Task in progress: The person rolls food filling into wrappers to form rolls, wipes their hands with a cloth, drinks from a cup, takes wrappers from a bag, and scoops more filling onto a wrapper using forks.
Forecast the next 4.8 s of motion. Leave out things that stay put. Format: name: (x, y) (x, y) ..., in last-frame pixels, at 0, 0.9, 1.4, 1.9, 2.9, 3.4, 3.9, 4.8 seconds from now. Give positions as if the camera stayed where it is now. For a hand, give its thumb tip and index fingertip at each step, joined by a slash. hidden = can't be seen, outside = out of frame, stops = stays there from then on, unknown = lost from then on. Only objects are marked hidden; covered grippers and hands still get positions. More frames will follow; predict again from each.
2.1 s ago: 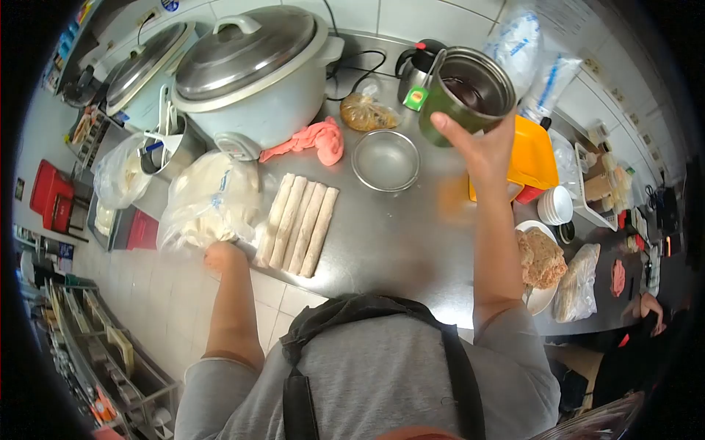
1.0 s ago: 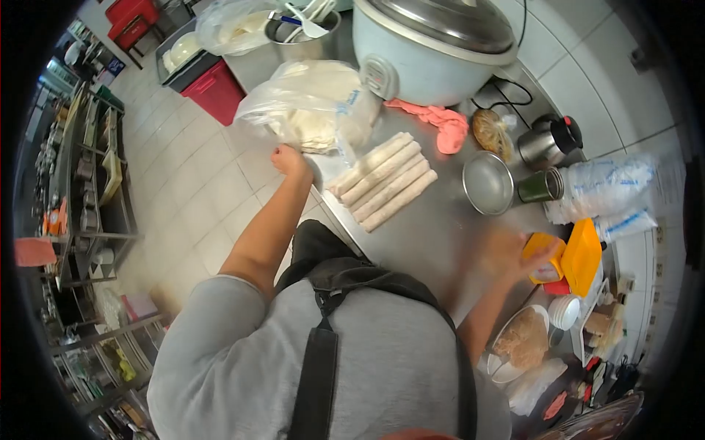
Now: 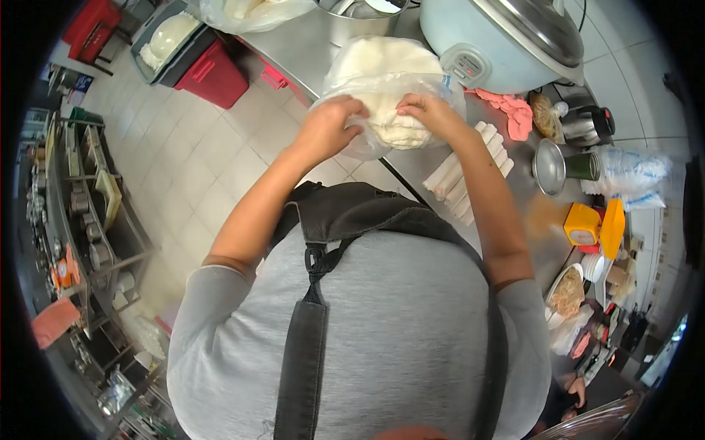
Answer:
clear plastic bag of wrappers: (391, 97) (433, 132) stops
stack of round wrappers: (394, 110) (443, 80) (390, 97) (378, 91) (375, 77) (406, 66) (392, 80) (392, 80)
single thin round wrapper: hidden hidden hidden (403, 105) (406, 99) (522, 168) (552, 259) (530, 262)
left hand: (360, 130)/(362, 114) (431, 17)/(449, 10) (377, 117)/(387, 83) (423, 116)/(417, 101) (352, 40)/(356, 36) (331, 12)/(352, 12) (334, 58)/(324, 45) (502, 256)/(513, 251)
right hand: (399, 109)/(398, 109) (489, 128)/(477, 86) (441, 117)/(442, 112) (422, 114)/(423, 108) (426, 124)/(428, 105) (567, 235)/(577, 208) (563, 265)/(583, 247) (512, 284)/(527, 272)

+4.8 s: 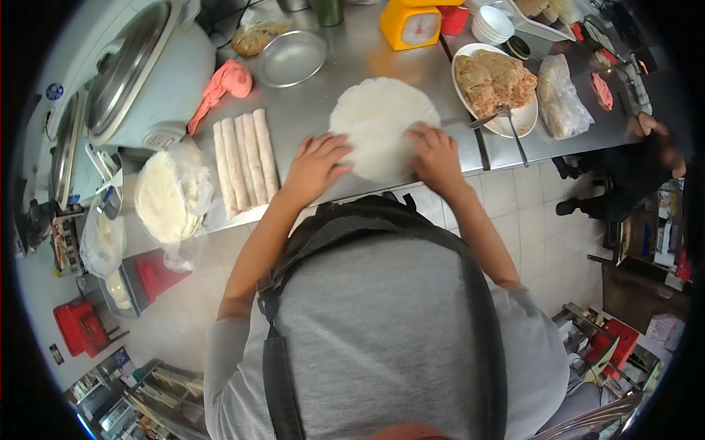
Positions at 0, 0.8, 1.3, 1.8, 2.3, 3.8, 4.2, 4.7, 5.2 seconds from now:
single thin round wrapper: (383, 129) (437, 117) stops
metal fork: (485, 120) (483, 108) (481, 100) (485, 114) (467, 93) (485, 106) (474, 91) (480, 83) (486, 88)
metal fork: (515, 135) (517, 113) (530, 131) (516, 128) (499, 110) (520, 128) (528, 128) (529, 121) (516, 136)
left hand: (344, 167)/(350, 149) (504, 121)/(506, 110) (455, 122)/(468, 105) (463, 135)/(475, 115) (444, 109)/(456, 97) (463, 118)/(477, 107) (448, 101)/(462, 93) (456, 100)/(469, 87) (463, 101)/(477, 90)
right hand: (413, 159)/(409, 132) (526, 130)/(528, 123) (542, 155)/(538, 136) (533, 153)/(524, 134) (513, 146)/(508, 117) (536, 160)/(531, 135) (544, 157)/(535, 133) (541, 151)/(538, 128) (530, 164)/(526, 143)

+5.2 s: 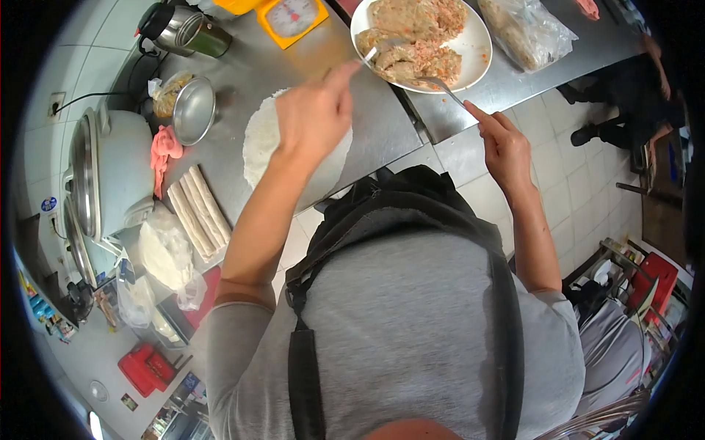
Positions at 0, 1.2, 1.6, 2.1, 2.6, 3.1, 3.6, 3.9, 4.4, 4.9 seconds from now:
metal fork: (370, 55) outside outside outside outside outside outside outside outside (223, 126)
metal fork: (451, 93) (522, 67) (526, 75) (519, 73) (508, 77) hidden hidden hidden outside (314, 73)
portion of meat filling: (393, 60) outside outside outside outside outside outside outside outside (254, 93)
left hand: (341, 88)/(356, 64) outside outside outside outside outside outside outside outside (214, 136)/(214, 130)
right hand: (483, 124)/(467, 99) (533, 107)/(533, 77) (533, 117)/(533, 92) (530, 116)/(528, 91) (521, 120)/(521, 95) outside outside outside outside (354, 73)/(328, 69)

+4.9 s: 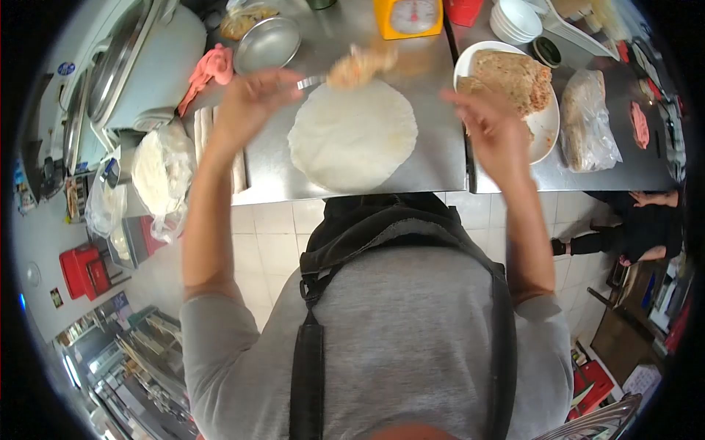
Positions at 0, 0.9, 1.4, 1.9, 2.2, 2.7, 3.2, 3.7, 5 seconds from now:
metal fork: (312, 81) (313, 161) (301, 158) (345, 153) (355, 148) (356, 138) (372, 151) (358, 141) (335, 155)
metal fork: (432, 88) (400, 147) (411, 150) (406, 148) (410, 149) (417, 155) (425, 146) (421, 156) (406, 153)
portion of meat filling: (359, 68) (353, 141) (352, 144) (362, 144) (366, 141) (372, 141) (376, 141) (376, 141) (371, 146)
left hand: (298, 86)/(299, 80) (295, 182)/(299, 175) (287, 177)/(290, 167) (324, 176)/(332, 167) (336, 168)/(342, 159) (338, 160)/(344, 149) (346, 172)/(358, 161) (337, 165)/(343, 156) (320, 173)/(326, 163)
right hand: (464, 110)/(448, 94) (432, 167)/(419, 153) (441, 171)/(430, 159) (437, 166)/(427, 155) (441, 168)/(432, 156) (454, 169)/(443, 158) (455, 165)/(446, 152) (453, 169)/(445, 157) (436, 166)/(426, 155)

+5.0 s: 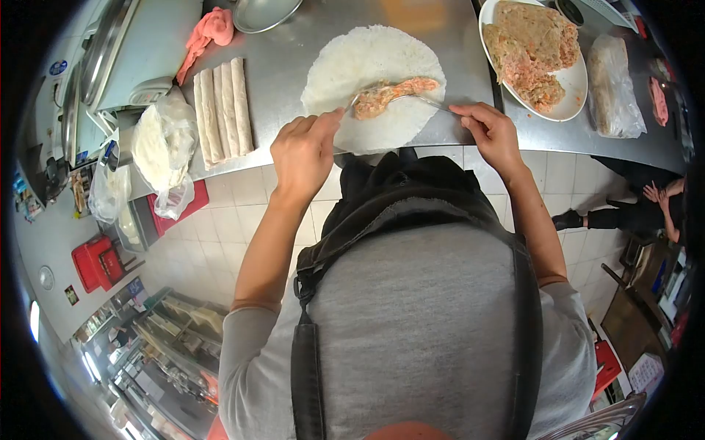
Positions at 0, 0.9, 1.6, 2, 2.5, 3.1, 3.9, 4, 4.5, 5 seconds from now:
metal fork: (352, 103) (355, 106) (340, 109) (331, 116) (337, 105) (363, 116) (356, 111) (343, 115) (324, 116) (321, 123)
metal fork: (431, 102) (420, 110) (384, 111) (413, 112) (404, 112) (418, 103) (412, 106) (421, 104) (395, 114) (369, 114)
portion of meat filling: (392, 93) (384, 94) (383, 94) (381, 95) (381, 96) (380, 96) (382, 95) (381, 97) stops
left hand: (335, 123)/(342, 112) (331, 130)/(339, 116) (320, 135)/(327, 121) (309, 141)/(317, 125) (321, 125)/(327, 110) (340, 138)/(346, 126) (332, 135)/(341, 121) (325, 135)/(331, 121) (310, 138)/(314, 126) (304, 145)/(308, 133)
right hand: (464, 117)/(453, 105) (460, 126)/(448, 113) (421, 122)/(403, 110) (448, 126)/(436, 115) (440, 123)/(427, 113) (453, 119)/(441, 105) (447, 117)/(435, 106) (453, 120)/(442, 108) (429, 121)/(417, 113) (404, 121)/(387, 112)

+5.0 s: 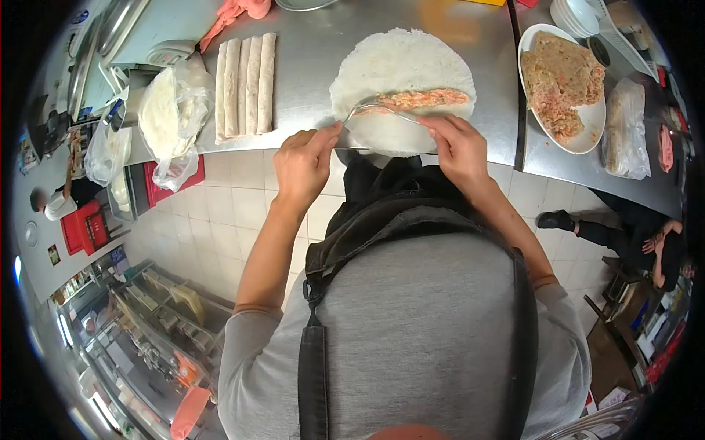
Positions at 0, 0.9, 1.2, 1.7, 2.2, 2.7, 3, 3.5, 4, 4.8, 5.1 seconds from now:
metal fork: (351, 114) (336, 93) (348, 90) (338, 123) (328, 119) (323, 131) (323, 125) (323, 120) (338, 120) (350, 109) (395, 108)
metal fork: (401, 114) (418, 122) (431, 118) (424, 117) (399, 128) (404, 133) (405, 133) (401, 126) (432, 121) (435, 120) (451, 117)
left hand: (330, 135)/(337, 123) (317, 118)/(322, 104) (323, 112)/(332, 96) (318, 143)/(324, 130) (314, 140)/(318, 125) (307, 153)/(314, 141) (304, 147)/(312, 134) (305, 140)/(311, 126) (314, 141)/(326, 125) (328, 133)/(339, 120) (365, 127)/(378, 115)
right hand: (434, 128)/(420, 116) (450, 137)/(438, 125) (468, 133)/(457, 120) (457, 130)/(445, 117) (434, 137)/(422, 127) (440, 146)/(432, 137) (443, 145)/(433, 136) (440, 135)/(427, 126) (460, 131)/(449, 121) (467, 134)/(459, 124) (483, 133)/(474, 122)

